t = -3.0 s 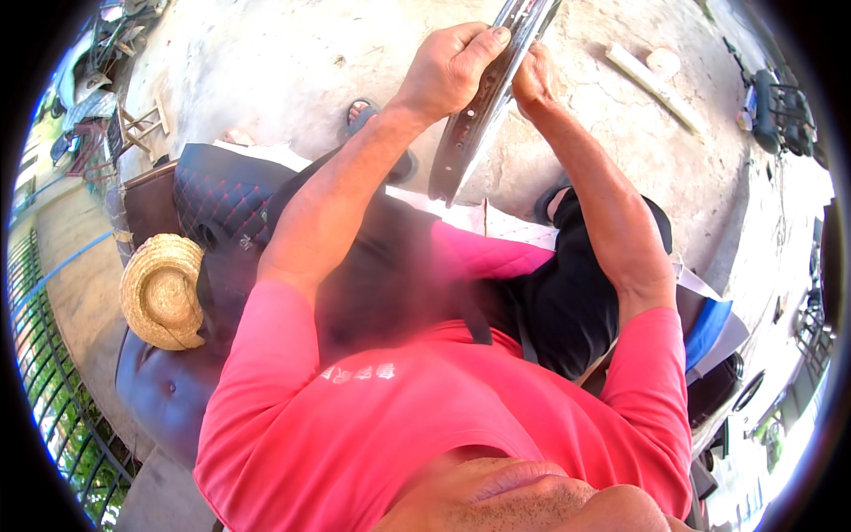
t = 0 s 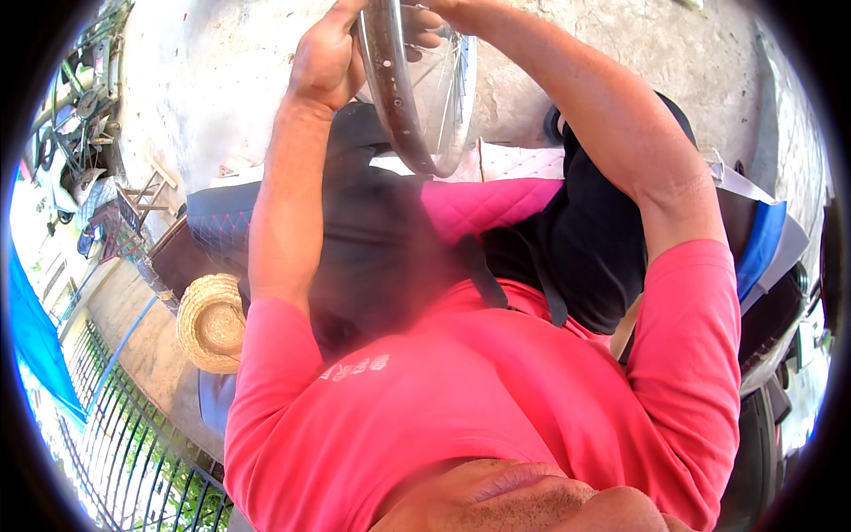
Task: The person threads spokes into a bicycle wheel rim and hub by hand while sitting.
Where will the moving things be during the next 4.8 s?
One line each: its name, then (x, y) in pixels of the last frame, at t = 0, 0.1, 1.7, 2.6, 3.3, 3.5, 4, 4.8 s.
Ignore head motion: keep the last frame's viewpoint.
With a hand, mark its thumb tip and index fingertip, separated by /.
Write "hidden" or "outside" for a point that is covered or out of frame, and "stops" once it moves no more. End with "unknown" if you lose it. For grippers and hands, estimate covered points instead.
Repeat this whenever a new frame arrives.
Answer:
spoked metal bicycle wheel: (423, 60) (424, 58) (478, 25) (459, 29) (426, 36) (427, 31) (414, 36) (410, 36)
left hand: outside outside (166, 102)/(184, 91) (274, 250)/(271, 249) (253, 254)/(251, 249) (212, 193)/(208, 186) outside outside
right hand: outside outside outside outside outside/(425, 1) outside outside/(405, 3) outside/(398, 3)

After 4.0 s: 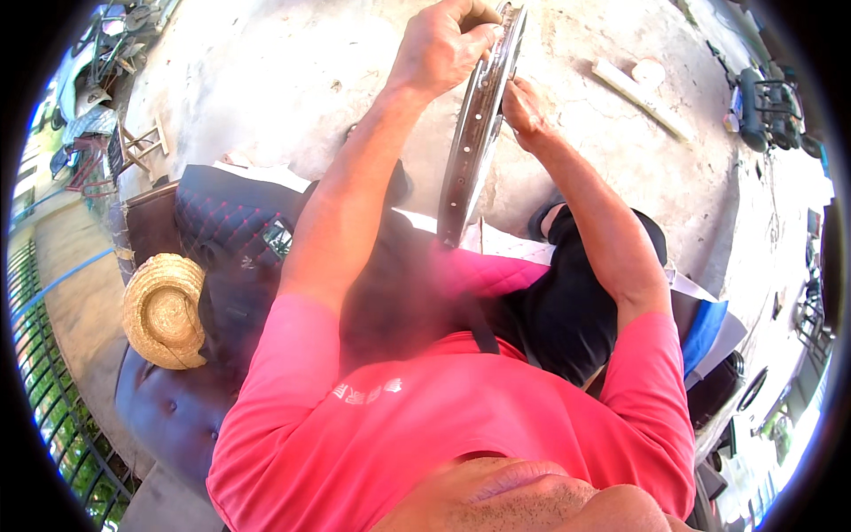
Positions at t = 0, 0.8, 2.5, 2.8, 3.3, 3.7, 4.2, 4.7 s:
left hand: (494, 28)/(488, 22) (489, 43)/(485, 37) (453, 47)/(457, 40) (443, 50)/(446, 42) (435, 47)/(441, 39) (442, 52)/(449, 40) (441, 53)/(447, 45) (439, 56)/(448, 47)
right hand: (491, 78)/(476, 86) (485, 69)/(472, 83) (455, 60)/(442, 58) (447, 61)/(435, 54) (439, 62)/(428, 56) (446, 66)/(434, 59) stops

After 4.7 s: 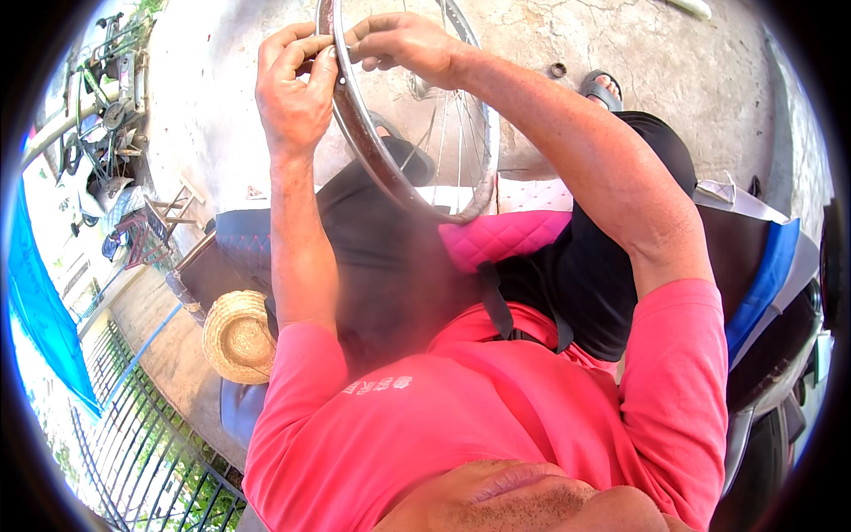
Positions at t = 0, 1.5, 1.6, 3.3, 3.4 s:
spoked metal bicycle wheel: (416, 88) (414, 92) (409, 92) (408, 110) (410, 109)
left hand: (329, 51)/(332, 37) (323, 46)/(333, 24) (323, 46)/(332, 23) (347, 19)/(349, 9) (350, 18)/(353, 7)
right hand: (346, 48)/(339, 52) (350, 41)/(348, 51) (353, 40)/(350, 51) (439, 108)/(430, 98) (432, 98)/(426, 88)

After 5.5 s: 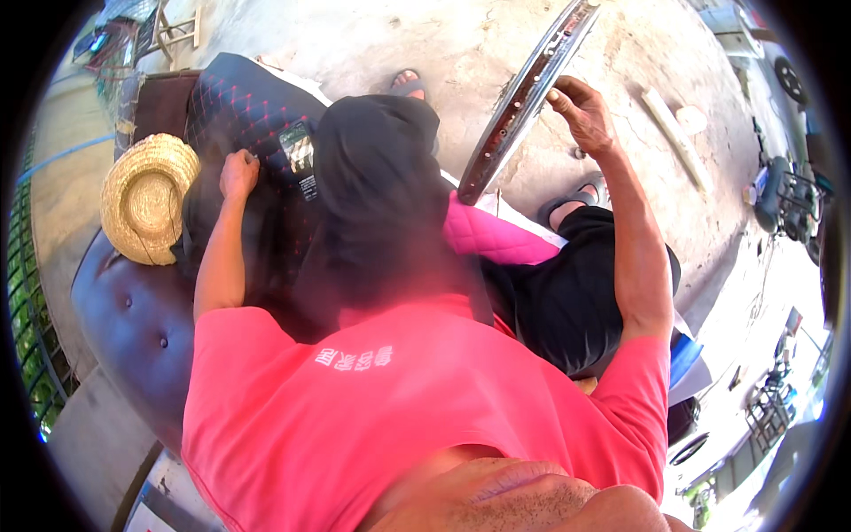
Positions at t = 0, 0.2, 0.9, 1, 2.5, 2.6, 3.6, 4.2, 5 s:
spoked metal bicycle wheel: (527, 100) (532, 99) (532, 106) (533, 105) (546, 101) (548, 101) (551, 98) (544, 95) (530, 88)
left hand: (256, 156)/(250, 159) (256, 157)/(249, 160) (251, 156)/(245, 159) (250, 155)/(244, 160) (541, 76)/(553, 68) (543, 76)/(555, 68) (542, 84)/(552, 75) (540, 72)/(548, 63) (533, 52)/(536, 13)
right hand: (549, 93)/(544, 89) (547, 93)/(541, 89) (561, 92)/(557, 87) (564, 92)/(559, 86) (553, 99)/(546, 88) (553, 98)/(546, 88) (552, 87)/(546, 82) (550, 80)/(542, 78) (538, 45)/(530, 47)

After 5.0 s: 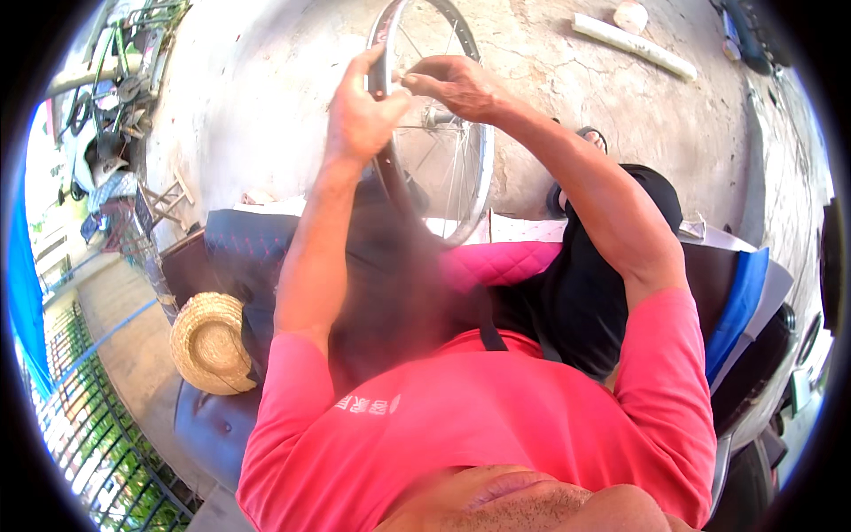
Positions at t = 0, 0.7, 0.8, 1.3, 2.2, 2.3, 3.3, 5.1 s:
spoked metal bicycle wheel: (432, 120) (409, 121) stops
left hand: (405, 91)/(384, 53) (361, 71)/(342, 59) (362, 71)/(343, 59) (360, 71)/(341, 57) (353, 74)/(336, 59) (353, 75)/(335, 58) (356, 76)/(341, 60) (360, 73)/(334, 56)
right hand: (409, 78)/(413, 79) (367, 54)/(357, 56) (366, 55)/(358, 57) (361, 60)/(353, 60) (355, 62)/(351, 62) (355, 62)/(352, 61) (352, 61)/(346, 65) (353, 64)/(351, 68)

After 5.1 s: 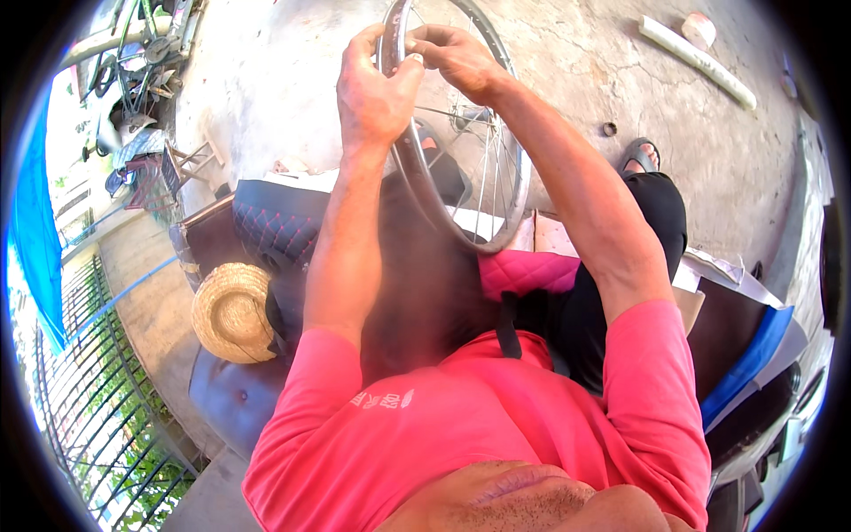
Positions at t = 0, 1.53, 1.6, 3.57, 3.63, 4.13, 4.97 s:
spoked metal bicycle wheel: (459, 117) (457, 127) (457, 128) (472, 98) (478, 93) stops
left hand: (415, 59)/(385, 35) (435, 55)/(404, 26) (436, 55)/(405, 26) (427, 20)/(421, 12) (422, 22)/(416, 13) (446, 30)/(437, 20) (489, 57)/(479, 52)
right hand: (407, 45)/(403, 48) (438, 39)/(416, 43) (440, 39)/(418, 40) (457, 59)/(457, 42) (455, 75)/(455, 51) (446, 199)/(452, 172) (439, 185)/(444, 172)

